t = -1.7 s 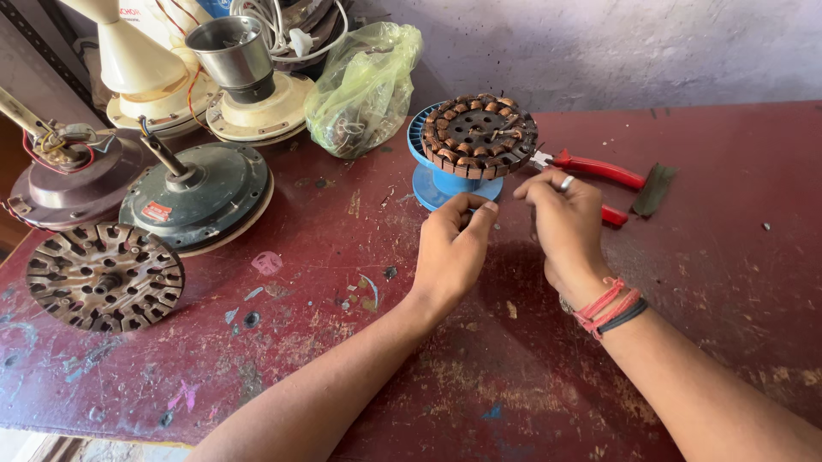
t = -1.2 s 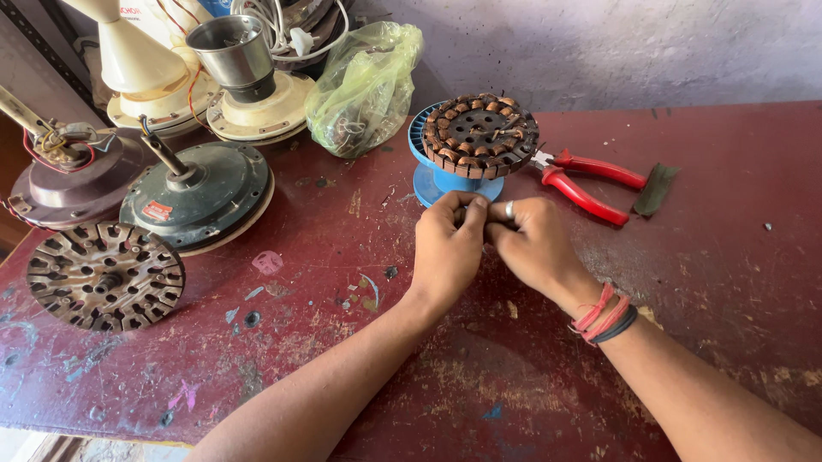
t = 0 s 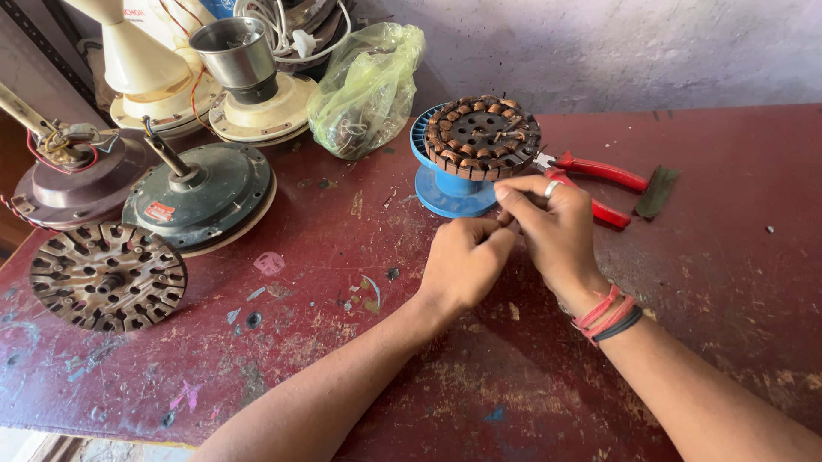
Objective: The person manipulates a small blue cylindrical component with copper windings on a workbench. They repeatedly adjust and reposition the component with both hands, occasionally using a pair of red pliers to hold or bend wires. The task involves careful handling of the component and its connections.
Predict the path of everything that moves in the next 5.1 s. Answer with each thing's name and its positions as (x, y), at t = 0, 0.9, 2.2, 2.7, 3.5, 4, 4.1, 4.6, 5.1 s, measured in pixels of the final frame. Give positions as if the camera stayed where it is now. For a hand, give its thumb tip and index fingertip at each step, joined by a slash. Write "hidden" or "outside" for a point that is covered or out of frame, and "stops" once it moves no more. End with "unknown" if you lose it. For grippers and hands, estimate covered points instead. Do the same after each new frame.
thin copper wire: (505, 218) (494, 197) (502, 201) (521, 210) (509, 196) (511, 203) (502, 204) (486, 208) (510, 202)
left hand: (505, 233)/(500, 257) (485, 187)/(491, 199) (498, 192)/(504, 189) (525, 219)/(525, 217) (501, 197)/(506, 197) (509, 206)/(508, 211) (496, 199)/(493, 203) (479, 184)/(484, 195) (510, 211)/(510, 217)
right hand: (502, 196)/(494, 190) (502, 194)/(495, 217) (509, 196)/(493, 220) (524, 186)/(518, 185) (534, 191)/(508, 204) (524, 191)/(515, 198) (513, 203)/(507, 216) (505, 210)/(491, 228) (514, 187)/(508, 187)

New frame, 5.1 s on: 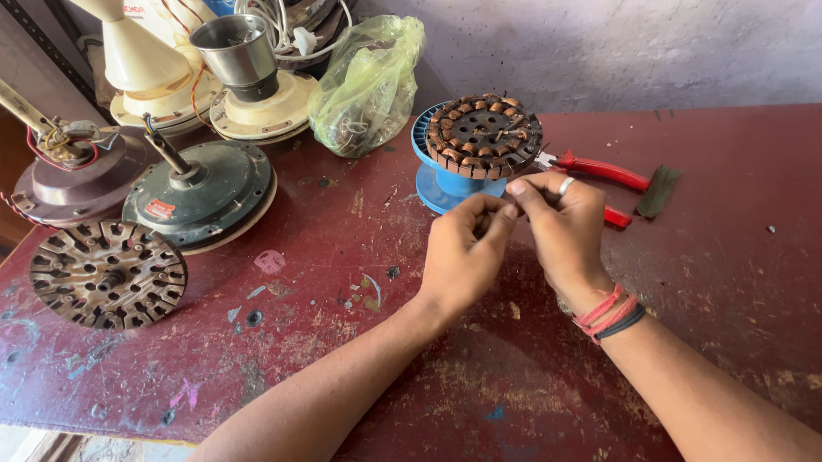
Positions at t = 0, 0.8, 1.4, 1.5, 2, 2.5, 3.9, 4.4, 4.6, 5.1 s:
thin copper wire: (511, 201) (500, 202) (485, 218) (484, 216) (496, 208) (501, 212) (490, 209) (490, 217) (476, 206) (475, 206)
left hand: (511, 210)/(511, 216) (489, 199)/(493, 203) (485, 190)/(489, 194) (485, 189)/(489, 192) (484, 203)/(492, 221) (508, 228)/(510, 245) (473, 191)/(476, 210) (466, 224)/(450, 218) (456, 223)/(446, 215) (442, 233)/(466, 207)
right hand: (515, 186)/(509, 186) (510, 201)/(503, 207) (484, 248)/(488, 263) (486, 241)/(493, 261) (514, 193)/(500, 212) (502, 192)/(487, 184) (520, 212)/(506, 224) (527, 203)/(519, 221) (510, 184)/(516, 208) (515, 188)/(505, 191)

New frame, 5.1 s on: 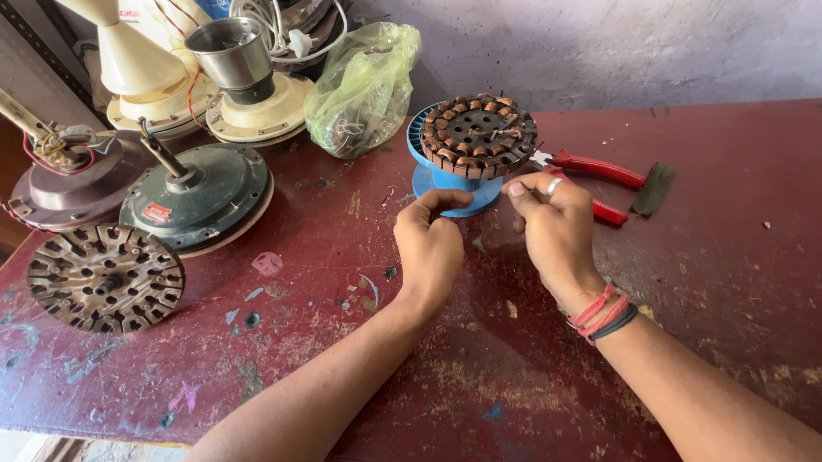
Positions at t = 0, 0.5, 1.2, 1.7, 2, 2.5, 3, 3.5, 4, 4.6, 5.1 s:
thin copper wire: (473, 205) (453, 223) (466, 213) (483, 206) (447, 228) (451, 218) (474, 231) (448, 224) (441, 230) (433, 216) (440, 210)
left hand: (440, 233)/(464, 206) (428, 207)/(431, 212) (458, 182)/(467, 207) (478, 181)/(472, 229) (401, 163)/(415, 214) (452, 211)/(451, 206) (469, 213)/(495, 220) (440, 180)/(447, 204) (419, 167)/(422, 199) (421, 172)/(436, 195) (432, 175)/(446, 203)
right hand: (512, 187)/(502, 191) (464, 221)/(448, 245) (476, 216)/(471, 228) (492, 189)/(470, 223) (452, 227)/(438, 245) (480, 223)/(468, 230) (498, 207)/(484, 218) (445, 256)/(439, 236) (444, 238)/(441, 223) (443, 259)/(430, 231) (450, 273)/(438, 246)

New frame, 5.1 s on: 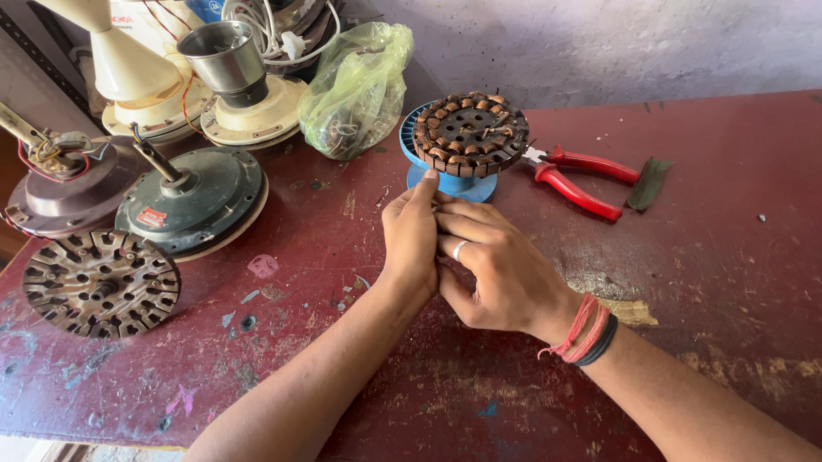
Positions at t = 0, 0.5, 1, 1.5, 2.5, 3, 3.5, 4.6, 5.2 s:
thin copper wire: (435, 209) (435, 214) (435, 219) (439, 221) (449, 225) (493, 190) (508, 205) (507, 232) (470, 213)
left hand: (427, 174)/(442, 202) (411, 175)/(429, 200) (427, 198)/(437, 197) (431, 175)/(473, 204) (445, 181)/(463, 197) (480, 181)/(502, 214) (502, 214)/(514, 222) (525, 272)/(493, 281) (441, 220)/(449, 212)
right hand: (446, 271)/(434, 245) (450, 257)/(425, 221) (458, 245)/(438, 235) (476, 252)/(459, 249) (462, 247)/(460, 242) (509, 184)/(492, 203) (525, 177)/(509, 178) (491, 193)/(475, 187) (515, 195)/(507, 214)

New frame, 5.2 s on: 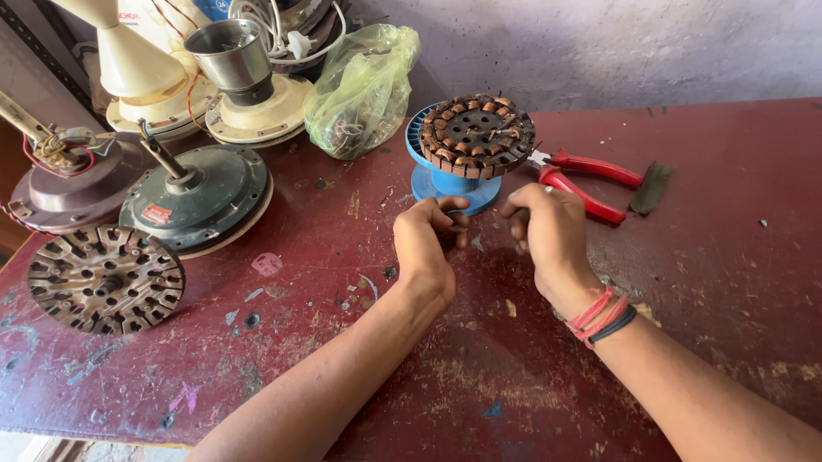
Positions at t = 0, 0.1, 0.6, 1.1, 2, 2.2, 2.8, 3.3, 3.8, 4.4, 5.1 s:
thin copper wire: (473, 214) (476, 216) (469, 210) (497, 206) (471, 212) (459, 208) (488, 204) (504, 200) (465, 222) (488, 220) (484, 206)
left hand: (443, 221)/(452, 213) (444, 218)/(448, 216) (445, 197)/(448, 217) (477, 231)/(491, 221) (474, 205)/(455, 216) (440, 189)/(437, 201) (486, 210)/(507, 237) (487, 226)/(509, 218) (490, 237)/(475, 221) (470, 232)/(474, 210) (482, 188)/(495, 198)
right hand: (518, 197)/(510, 216) (524, 193)/(515, 211) (503, 186)/(490, 199) (516, 179)/(503, 192) (481, 202)/(474, 205) (480, 201)/(475, 198) (494, 193)/(483, 190) (526, 168)/(512, 174) (529, 174)/(552, 210) (531, 191)/(550, 207) (491, 212)/(501, 236)

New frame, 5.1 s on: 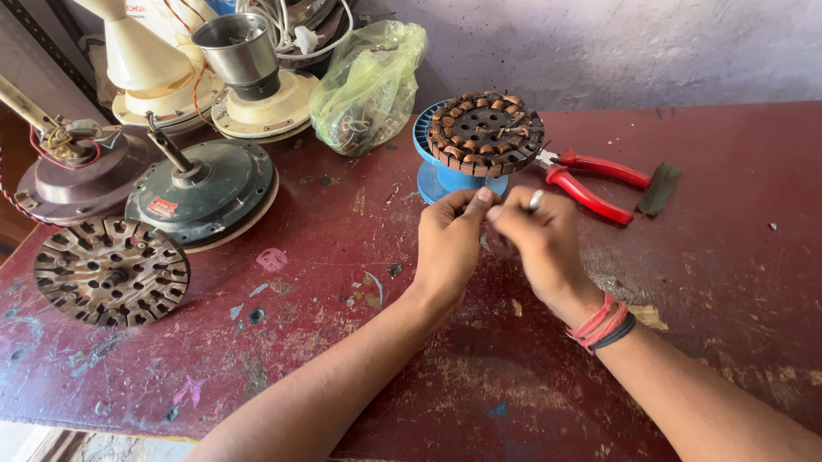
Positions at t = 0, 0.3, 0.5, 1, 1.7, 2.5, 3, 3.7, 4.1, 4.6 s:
thin copper wire: (489, 205) (514, 203) (512, 205) (499, 199) (520, 209) (520, 205) (502, 202) (503, 198) (508, 204) (496, 209)
left hand: (487, 187)/(500, 197) (522, 214)/(531, 216) (502, 225)/(522, 224) (494, 189)/(500, 188) (526, 222)/(528, 226) (527, 214)/(530, 209) (495, 200)/(492, 202) (511, 206)/(509, 208) (519, 215)/(515, 229) (501, 216)/(510, 238)
right hand: (496, 211)/(506, 235) (518, 176)/(506, 187) (526, 190)/(512, 184) (495, 201)/(489, 219) (519, 187)/(511, 182) (521, 179)/(510, 183) (523, 196)/(506, 203) (508, 189)/(496, 183) (507, 190)/(503, 185) (498, 198)/(476, 188)

